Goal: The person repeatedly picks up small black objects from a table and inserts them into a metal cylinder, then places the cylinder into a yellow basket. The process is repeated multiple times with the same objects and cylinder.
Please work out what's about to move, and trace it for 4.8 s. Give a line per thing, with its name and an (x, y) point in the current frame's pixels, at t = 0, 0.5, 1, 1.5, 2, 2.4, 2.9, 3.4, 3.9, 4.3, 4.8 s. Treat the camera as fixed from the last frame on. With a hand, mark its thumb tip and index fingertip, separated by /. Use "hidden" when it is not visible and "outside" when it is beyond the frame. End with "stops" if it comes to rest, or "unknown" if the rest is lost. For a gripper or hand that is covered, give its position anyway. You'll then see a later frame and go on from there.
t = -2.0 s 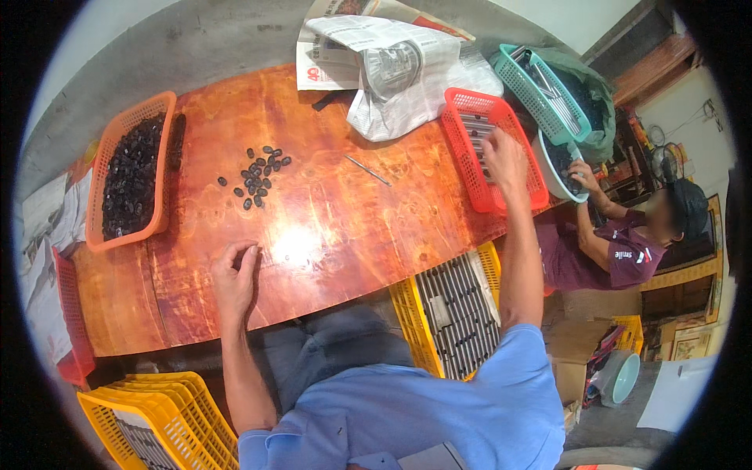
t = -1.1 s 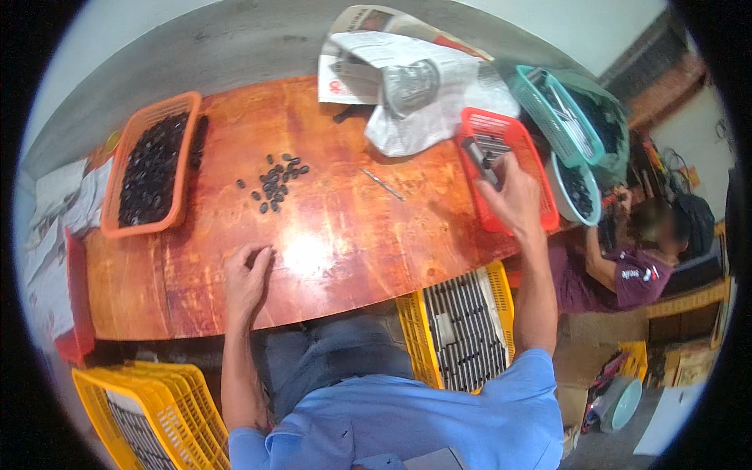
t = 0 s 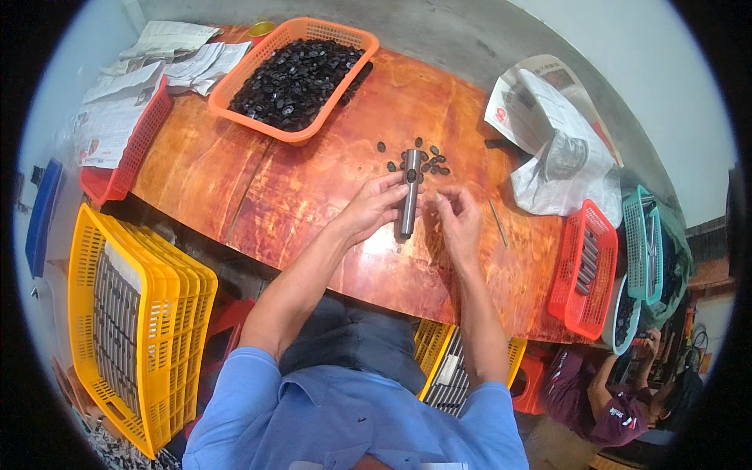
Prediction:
metal cylinder with oval hole: (410, 194) (410, 194) (410, 194) (404, 184) (373, 166) (390, 175) (395, 177) (401, 179) (401, 182) stops
small black oval cap: hidden hidden hidden hidden (421, 175) (430, 189) (441, 198) (443, 205) (444, 211) (445, 216) (444, 217)
left hand: (407, 186)/(417, 175) (409, 185)/(415, 175) (409, 184)/(416, 175) (397, 173)/(408, 162) (366, 154)/(378, 147) (384, 163)/(395, 155) (391, 166)/(402, 155) (396, 169)/(405, 160) (397, 170)/(407, 163) stops
right hand: (438, 198)/(438, 192) (501, 216)/(508, 211) (499, 223)/(503, 223) (496, 215)/(500, 214) (425, 186)/(426, 175) (433, 191)/(431, 186) (444, 197)/(442, 194) (436, 202)/(442, 193) (439, 208)/(441, 198) (443, 221)/(447, 206) (445, 222)/(450, 210)

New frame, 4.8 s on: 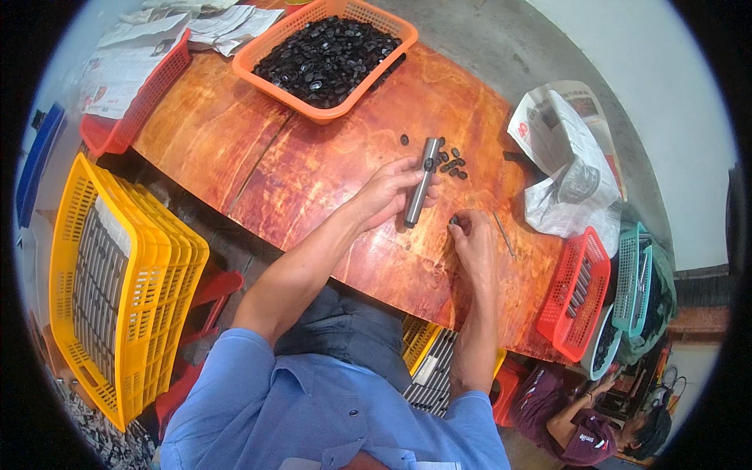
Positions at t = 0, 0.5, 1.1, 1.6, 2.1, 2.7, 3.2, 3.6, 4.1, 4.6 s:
metal cylinder with oval hole: (421, 183) (425, 195) (416, 199) (411, 208) (416, 207) (425, 225) (425, 238) (428, 248) (421, 252) (419, 253)
small black oval cap: (454, 221) (440, 181) hidden hidden (437, 187) hidden hidden hidden hidden hidden
left hand: (421, 170)/(431, 163) (431, 187)/(443, 169) (427, 175)/(437, 178) (426, 178)/(430, 199) (430, 187)/(434, 203) (422, 236)/(434, 216) (414, 248)/(431, 229) (416, 255)/(429, 239) (414, 257)/(428, 242) (411, 261)/(421, 244)
right hand: (454, 226)/(460, 215) (442, 190)/(449, 176) (432, 198)/(440, 177) (438, 178)/(439, 164) (448, 176)/(444, 163) (448, 219)/(442, 210) (441, 244)/(439, 232) (441, 256)/(443, 246) (435, 207)/(440, 208) (438, 210)/(444, 213)

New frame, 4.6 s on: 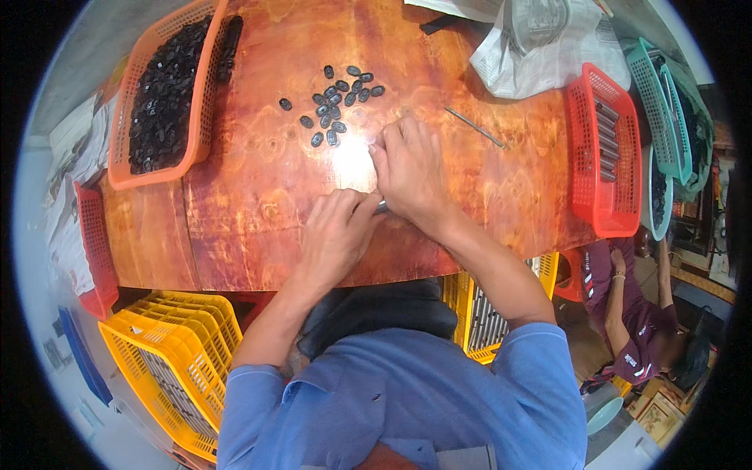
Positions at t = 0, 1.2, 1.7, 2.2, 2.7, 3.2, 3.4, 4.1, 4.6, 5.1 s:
metal cylinder with oval hole: (381, 207) (138, 379) hidden hidden hidden hidden hidden hidden hidden hidden
metal cylinder with oval hole: hidden hidden hidden hidden hidden hidden hidden (611, 177) (435, 164) (338, 151)
left hand: (379, 219)/(378, 196) (154, 376)/(138, 368) (211, 368)/(205, 363) (212, 375)/(209, 369) (156, 379)/(149, 373) (265, 241)/(262, 229) (293, 215)/(292, 203) (293, 215)/(294, 205) (380, 196)/(364, 144) (344, 151)/(349, 123)
right hand: (375, 147)/(385, 144) (416, 101)/(417, 109) (405, 113)/(410, 115) (400, 119)/(407, 120) (387, 139)/(394, 140) (441, 147)/(444, 135) (589, 138)/(591, 130) (616, 166)/(625, 160) (441, 139)/(451, 103) (377, 104)/(375, 81)

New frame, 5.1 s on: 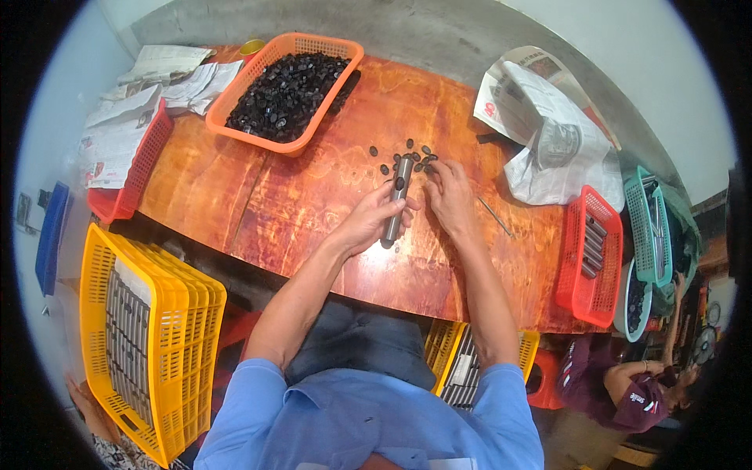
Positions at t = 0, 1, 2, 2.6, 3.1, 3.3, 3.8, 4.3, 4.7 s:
metal cylinder with oval hole: (397, 201) (404, 202) (405, 208) (406, 209) (391, 217) (392, 217) (391, 220) (399, 229) (416, 227)
small black oval cap: (429, 169) (440, 195) (416, 194) (414, 195) hidden hidden hidden (418, 208) hidden
left hand: (405, 201)/(410, 186) (407, 197)/(414, 185) (411, 205)/(419, 180) (413, 207)/(421, 185) (397, 187)/(414, 200) (396, 188)/(414, 203) (397, 192)/(412, 206) (413, 212)/(421, 213) (417, 236)/(425, 215)
right hand: (433, 181)/(437, 164) (440, 197)/(444, 189) (422, 202)/(424, 187) (419, 202)/(420, 189) (426, 199)/(427, 188) (431, 200)/(436, 191) (422, 196)/(419, 186) (421, 195)/(421, 182) (438, 218)/(432, 204)

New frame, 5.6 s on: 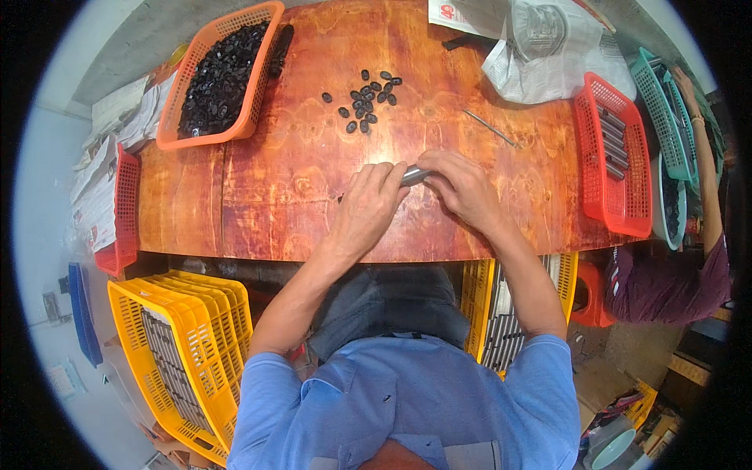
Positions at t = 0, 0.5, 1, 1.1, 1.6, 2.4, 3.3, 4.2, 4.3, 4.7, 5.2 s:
metal cylinder with oval hole: (407, 179) (410, 178) (408, 187) (408, 190) (384, 166) (197, 291) hidden (213, 342) (216, 346) (210, 348) (210, 351)
left hand: (403, 192)/(406, 165) (405, 190)/(406, 168) (407, 195)/(405, 175) (406, 200)/(404, 180) (384, 164)/(386, 152) (196, 309)/(193, 289) (207, 360)/(202, 354) (212, 354)/(208, 348) (215, 358)/(211, 354) (218, 361)/(216, 361) (231, 366)/(224, 366)
right hand: (430, 178)/(425, 163) (403, 133)/(412, 133) (401, 135)/(412, 132) (402, 139)/(412, 136) (440, 110)/(434, 123) (436, 103)/(438, 113) (430, 109)/(435, 115) (228, 235)/(205, 217) (228, 234)/(205, 216) (232, 234)/(207, 216) (231, 233)/(209, 212)

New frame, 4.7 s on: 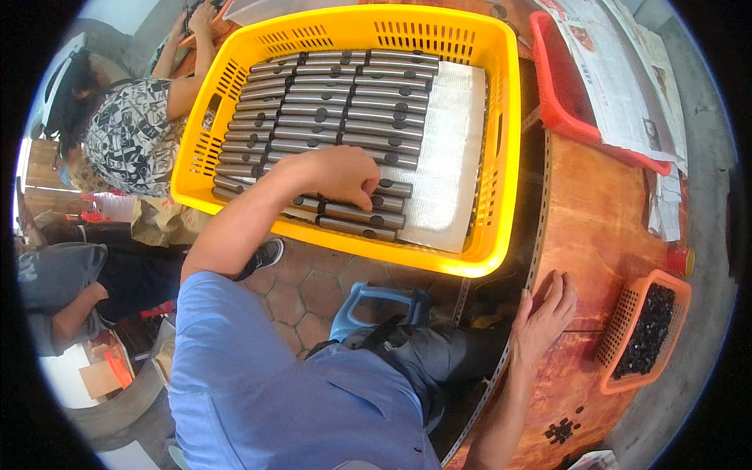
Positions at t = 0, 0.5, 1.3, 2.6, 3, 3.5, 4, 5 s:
metal cylinder with oval hole: (383, 187) (378, 185) (379, 188) (371, 171) (371, 171) (371, 171) (371, 171) hidden
left hand: (366, 208)/(363, 195) (356, 223)/(354, 206) (368, 191)/(366, 178) (375, 107)/(379, 89) (390, 112)/(386, 86) (392, 103)/(387, 80) (413, 107)/(418, 79) (470, 383)/(474, 371)
right hand: (529, 295)/(559, 274) (531, 297)/(562, 278) (532, 295)/(562, 278) (527, 278)/(559, 263) (528, 281)/(559, 266) (527, 281)/(558, 265) (528, 282)/(559, 265) (540, 306)/(556, 292)

